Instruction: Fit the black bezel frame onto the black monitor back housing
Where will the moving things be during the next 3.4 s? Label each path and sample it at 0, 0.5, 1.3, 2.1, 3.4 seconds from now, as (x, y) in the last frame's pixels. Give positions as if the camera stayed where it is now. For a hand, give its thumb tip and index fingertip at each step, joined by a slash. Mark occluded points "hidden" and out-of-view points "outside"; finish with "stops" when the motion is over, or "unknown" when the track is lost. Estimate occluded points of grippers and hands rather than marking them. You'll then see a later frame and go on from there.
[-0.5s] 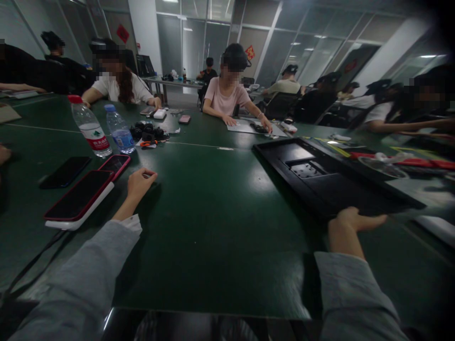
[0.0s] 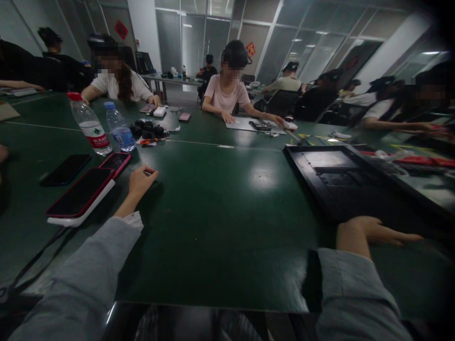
black monitor bezel frame: hidden (357, 151) (234, 156) (213, 170) (212, 173)
left hand: (156, 173)/(153, 174) (156, 173)/(153, 174) (163, 161)/(161, 165) (157, 174)/(154, 171) (158, 175)/(157, 174)

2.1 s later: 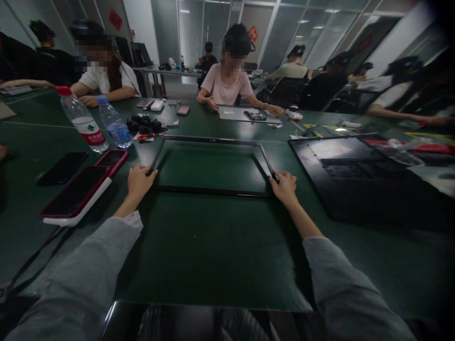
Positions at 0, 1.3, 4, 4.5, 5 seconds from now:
black monitor bezel frame: (213, 165) (212, 168) (218, 118) (220, 114) (238, 135)
black monitor back housing: (357, 177) (357, 177) hidden (299, 161) (223, 158)
left hand: (155, 170)/(152, 168) (156, 171)/(154, 170) (171, 164)/(162, 166) (168, 163)/(160, 164) (173, 173)/(164, 169)

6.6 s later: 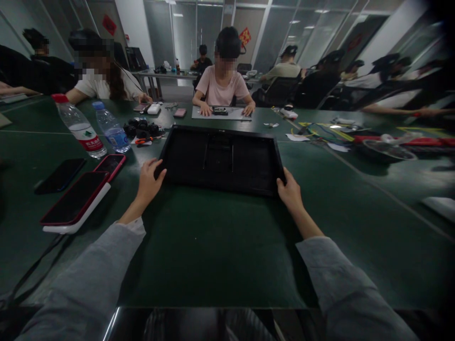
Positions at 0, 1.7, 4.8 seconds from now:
black monitor bezel frame: (221, 157) (215, 166) (353, 132)
left hand: (166, 171)/(165, 163) (158, 169)/(154, 176) (144, 169)/(151, 184)
right hand: (276, 179)/(280, 167) (297, 168)/(319, 158) (345, 172)/(378, 157)

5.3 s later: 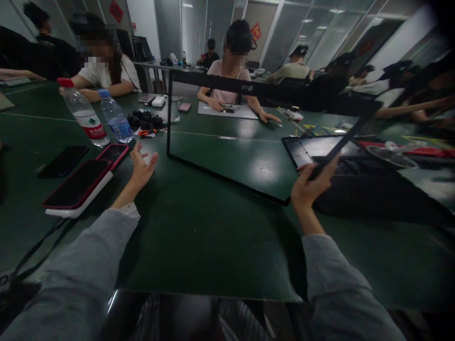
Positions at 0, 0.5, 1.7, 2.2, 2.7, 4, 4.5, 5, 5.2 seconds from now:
black monitor bezel frame: (252, 140) (213, 145) (213, 165) (213, 165) (214, 162) (223, 136) (221, 110) (226, 106) (233, 112)
black monitor back housing: (350, 173) (350, 173) (350, 173) (350, 173) (350, 173) (350, 173) (328, 167) (307, 161) (269, 154)
left hand: (157, 152)/(142, 142) (152, 154)/(151, 153) (156, 168)/(154, 165) (156, 167)/(155, 165) (164, 165)/(158, 158) (177, 168)/(170, 167) (172, 160)/(163, 161) stops
right hand: (312, 167)/(337, 150) (271, 175)/(279, 164) (269, 180)/(270, 171) (270, 180)/(269, 169) (269, 179)/(270, 168) (389, 205)/(450, 226) unknown

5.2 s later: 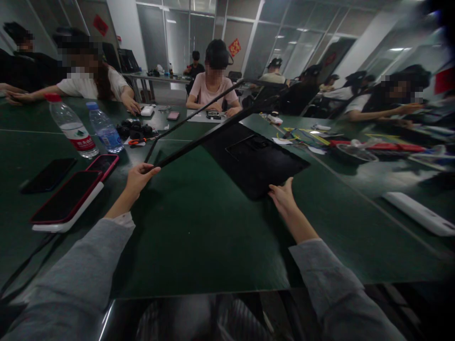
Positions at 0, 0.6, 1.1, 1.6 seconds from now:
black monitor bezel frame: (217, 120) (218, 152) (222, 158) (220, 157)
black monitor back housing: (252, 156) (220, 158) stops
left hand: (162, 168)/(153, 169) (172, 179)/(164, 174) (177, 177)/(176, 173) (177, 177)/(174, 173)
right hand: (268, 184)/(292, 176) (279, 163)/(272, 163) (270, 175)/(272, 164) (269, 173)/(270, 165)

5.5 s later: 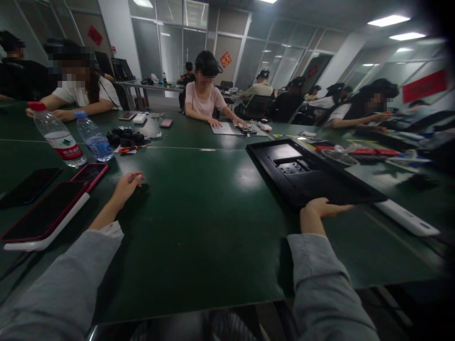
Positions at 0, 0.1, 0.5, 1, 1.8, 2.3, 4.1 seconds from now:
black monitor bezel frame: (302, 171) (310, 173) (314, 164) (322, 148) (222, 151) (197, 167) (199, 177)
black monitor back housing: (302, 173) (310, 175) stops
left hand: (144, 175)/(143, 174) (144, 175)/(142, 175) (143, 176)/(142, 174) (142, 176)/(143, 175) (147, 172)/(141, 166) (142, 175)/(141, 177) (163, 198)/(158, 194)

